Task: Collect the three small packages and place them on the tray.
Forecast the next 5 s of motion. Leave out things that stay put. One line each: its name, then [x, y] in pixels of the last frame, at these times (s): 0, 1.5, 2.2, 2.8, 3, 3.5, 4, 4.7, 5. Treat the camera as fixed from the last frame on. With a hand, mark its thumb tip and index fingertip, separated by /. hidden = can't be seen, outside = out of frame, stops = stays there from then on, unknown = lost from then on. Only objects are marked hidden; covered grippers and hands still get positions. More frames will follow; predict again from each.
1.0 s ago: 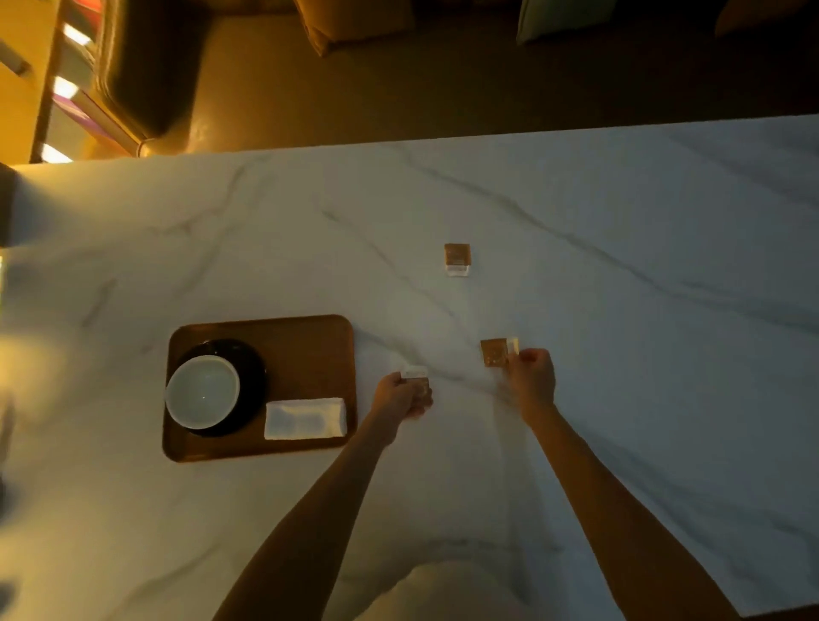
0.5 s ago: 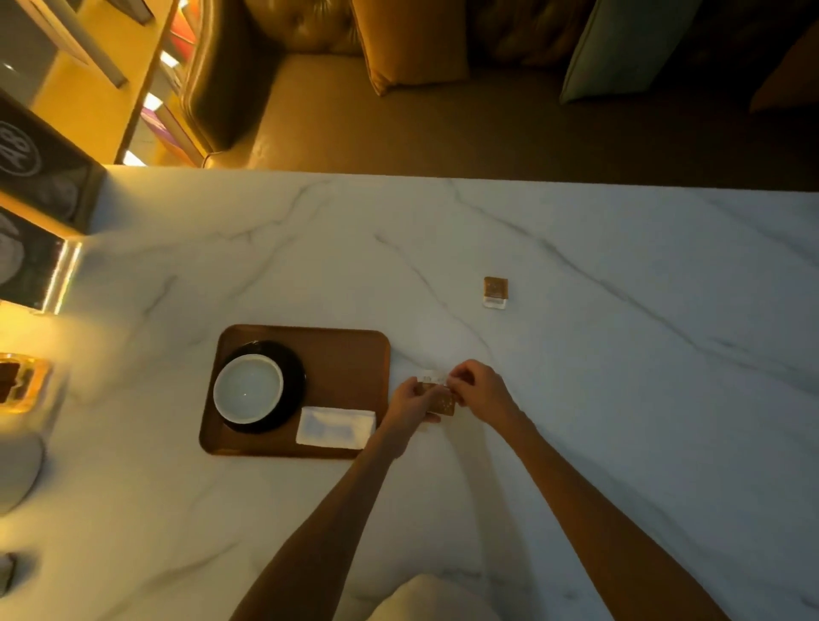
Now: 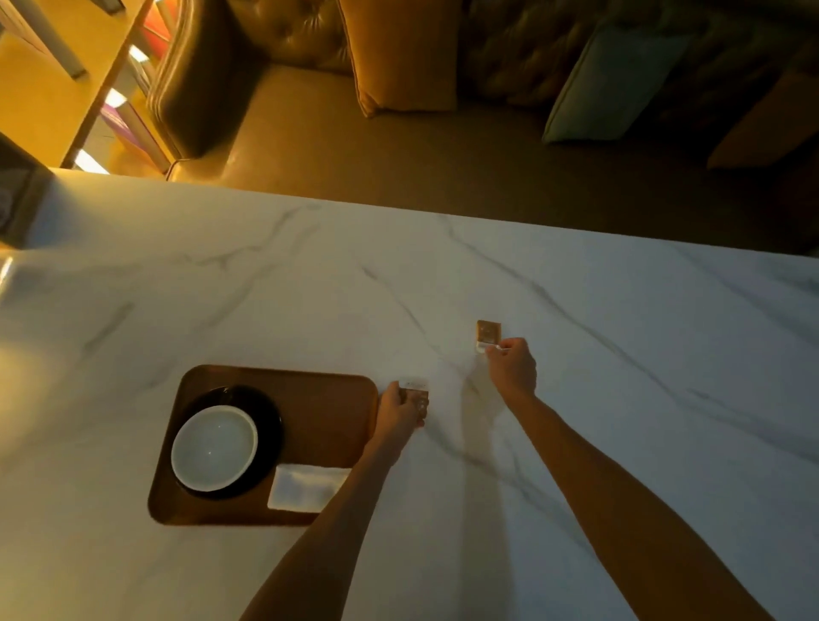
small brown packet with white top: [488, 335] [428, 539] outside outside outside outside outside outside [276, 584]
left hand: [414, 398]/[419, 393] [437, 537]/[456, 527] outside outside outside outside outside outside [251, 587]/[255, 550]
right hand: [487, 345]/[500, 349] [446, 557]/[440, 524] outside outside outside outside outside outside [278, 606]/[283, 575]

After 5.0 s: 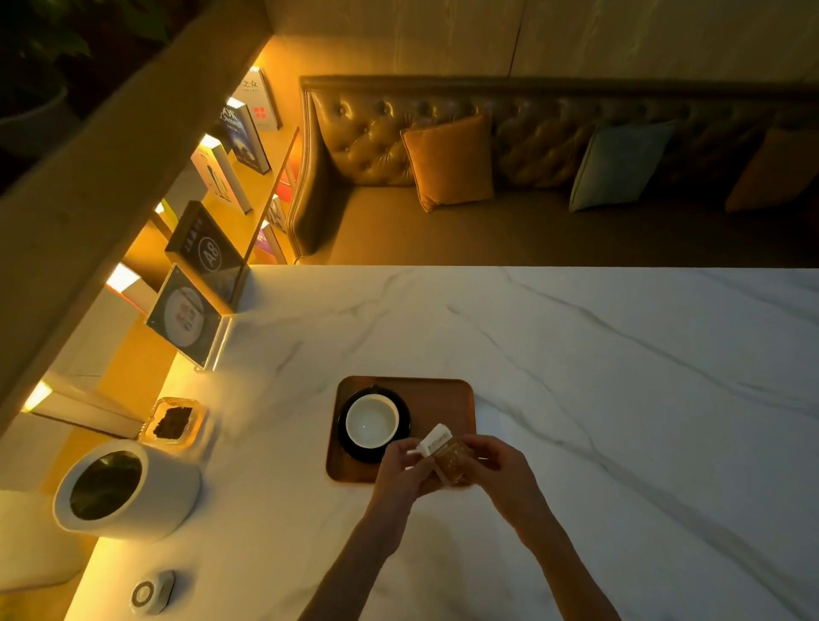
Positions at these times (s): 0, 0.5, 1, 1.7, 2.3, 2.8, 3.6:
small brown packet with white top: [447, 456] [458, 396] [442, 400] [445, 406] stops
left hand: [433, 457]/[429, 443] [444, 389]/[446, 385] [432, 400]/[437, 394] [432, 401]/[429, 400] [434, 405]/[432, 399] [434, 410]/[436, 406] [434, 410]/[440, 410]
right hand: [454, 456]/[454, 440] [464, 393]/[464, 387] [447, 407]/[451, 404] [463, 400]/[462, 394] [457, 410]/[466, 390] stops

